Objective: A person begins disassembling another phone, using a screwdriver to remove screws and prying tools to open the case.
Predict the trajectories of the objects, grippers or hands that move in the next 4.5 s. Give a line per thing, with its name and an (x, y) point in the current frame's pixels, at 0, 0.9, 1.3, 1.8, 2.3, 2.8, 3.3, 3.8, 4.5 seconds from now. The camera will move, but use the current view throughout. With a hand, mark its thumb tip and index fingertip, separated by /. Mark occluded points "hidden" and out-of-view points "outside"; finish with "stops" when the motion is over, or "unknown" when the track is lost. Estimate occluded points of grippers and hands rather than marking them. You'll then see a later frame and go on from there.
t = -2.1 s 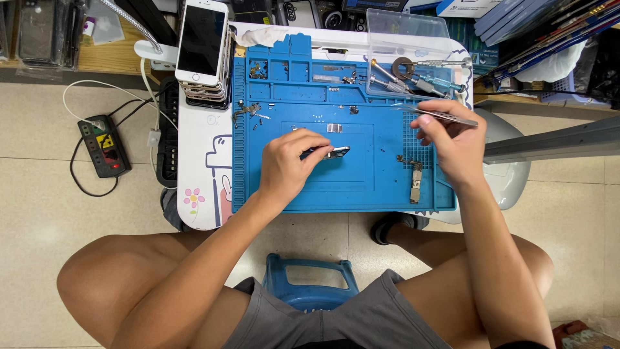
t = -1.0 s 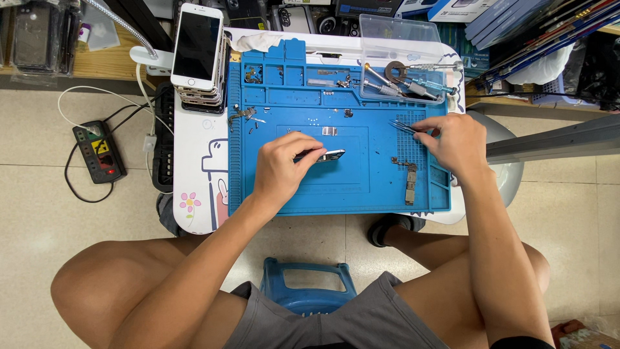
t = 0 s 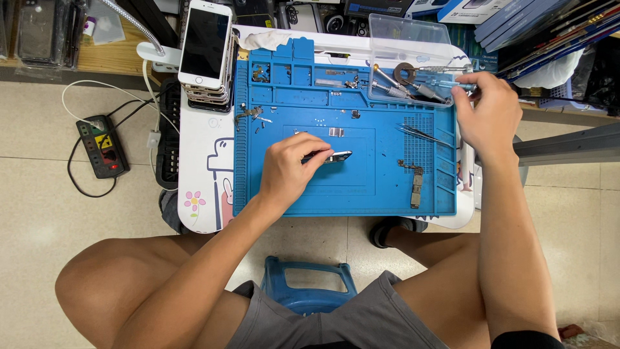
light blue precision screwdriver: (450, 84) (414, 117) (377, 141) (371, 145) (371, 145) (370, 144) (383, 136) (403, 131) (370, 154)
left hand: (332, 152)/(330, 147) (327, 148)/(330, 148) (326, 148)/(330, 146) (326, 149)/(329, 146) (326, 147)/(329, 145) (327, 148)/(329, 142) (335, 165)/(334, 143) (322, 164)/(329, 151) (320, 163)/(325, 157)
right hand: (458, 89)/(458, 83) (404, 118)/(403, 113) (365, 141)/(366, 139) (358, 144)/(360, 141) (357, 143)/(359, 140) (356, 144)/(359, 141) (370, 135)/(374, 132) (424, 121)/(406, 124) (360, 146)/(367, 154)

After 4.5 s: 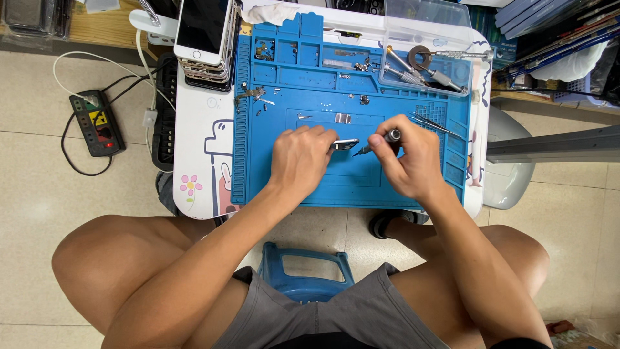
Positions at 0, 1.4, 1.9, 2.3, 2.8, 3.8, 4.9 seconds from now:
light blue precision screwdriver: (380, 142) (360, 143) (357, 142) (347, 132) (345, 124) stops
left hand: (325, 149)/(331, 144) (322, 148)/(325, 146) (320, 146)/(322, 149) (321, 145)/(323, 143) (323, 147)/(326, 130) (325, 147)/(320, 137) (323, 148)/(327, 134)
right hand: (371, 133)/(377, 142) (349, 138)/(353, 141) (346, 141)/(350, 137) (344, 130)/(341, 126) (344, 120)/(340, 118) (336, 117)/(335, 112) (339, 116)/(343, 119)

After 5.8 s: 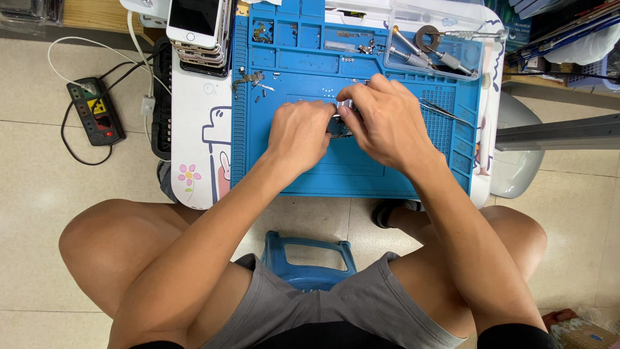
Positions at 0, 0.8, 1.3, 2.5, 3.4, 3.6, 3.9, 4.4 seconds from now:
metal tweezers: (447, 112) (447, 112) (447, 112) (447, 112) (447, 112) (437, 96) hidden hidden
light blue precision screwdriver: (349, 109) (376, 112) (425, 75) (408, 71) (449, 90) (449, 95) (468, 82) (457, 75)
left hand: (322, 132)/(329, 115) (323, 133)/(332, 117) (306, 133)/(325, 133) (326, 132)/(340, 127) (341, 104)/(331, 106) (341, 106)/(334, 107) (337, 104)/(344, 102) (335, 106)/(341, 97)
right hand: (344, 104)/(342, 101) (361, 110)/(363, 98) (432, 65)/(436, 74) (395, 56)/(391, 63) (436, 113)/(452, 89) (438, 113)/(448, 95) (439, 76)/(457, 48) (414, 66)/(420, 63)

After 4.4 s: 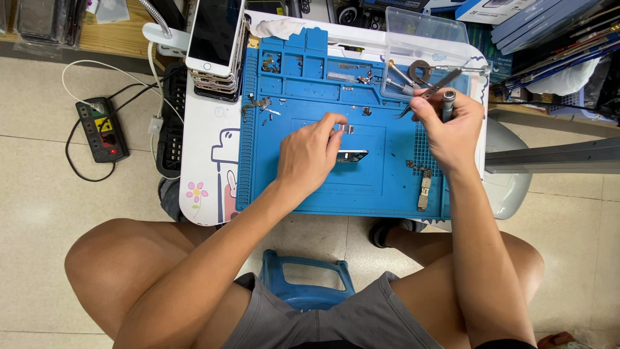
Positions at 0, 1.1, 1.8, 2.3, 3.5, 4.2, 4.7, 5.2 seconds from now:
metal tweezers: (431, 91) (395, 97) (389, 126) (385, 129) (470, 125) (483, 126) (464, 146) (459, 152)
light blue precision screwdriver: (448, 107) (404, 105) (409, 125) (403, 127) (480, 134) (499, 135) (476, 147) (490, 124)
left hand: (338, 132)/(344, 124) (340, 131)/(345, 134) (340, 136)/(346, 128) (339, 137)/(345, 137) stops
right hand: (410, 97)/(415, 95) (388, 95)/(385, 93) (377, 124)/(372, 128) (371, 127)/(368, 131) (460, 119)/(462, 113) (487, 132)/(492, 121) (457, 154)/(473, 142) (475, 113)/(446, 123)

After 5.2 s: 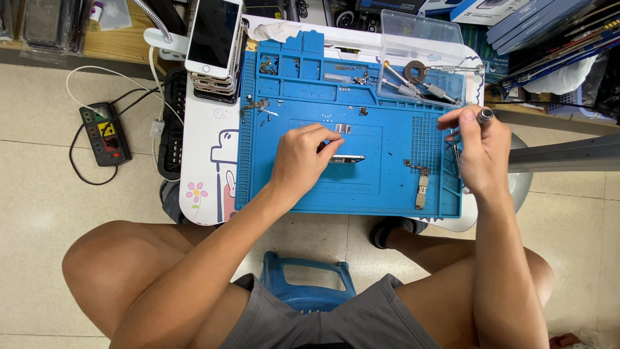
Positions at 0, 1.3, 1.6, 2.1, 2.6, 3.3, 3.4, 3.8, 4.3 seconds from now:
light blue precision screwdriver: (481, 122) (380, 138) (380, 138) (383, 137) (373, 160) (356, 151) (354, 150) stops
left hand: (341, 141)/(341, 140) (336, 137)/(340, 136) (337, 137)/(341, 137) (339, 139)/(341, 130) (339, 136)/(343, 132) (333, 132)/(334, 134) stops
right hand: (466, 112)/(439, 123) (362, 132)/(367, 134) (361, 134)/(367, 135) (364, 132)/(369, 134) (359, 153)/(358, 165) (341, 145)/(348, 149) (339, 145)/(346, 150) stops

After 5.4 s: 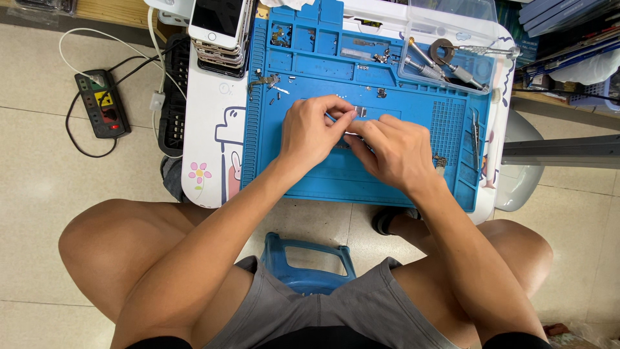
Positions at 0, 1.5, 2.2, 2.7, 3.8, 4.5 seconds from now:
light blue precision screwdriver: (362, 137) (362, 117) (358, 123) stops
left hand: (349, 115)/(352, 111) (311, 140)/(325, 118) (311, 141)/(318, 129) (310, 140)/(315, 133) stops
right hand: (353, 131)/(350, 130) (356, 112)/(354, 112) (351, 120)/(353, 118) (356, 120)/(350, 118) (349, 117)/(350, 116) (354, 118)/(354, 118)

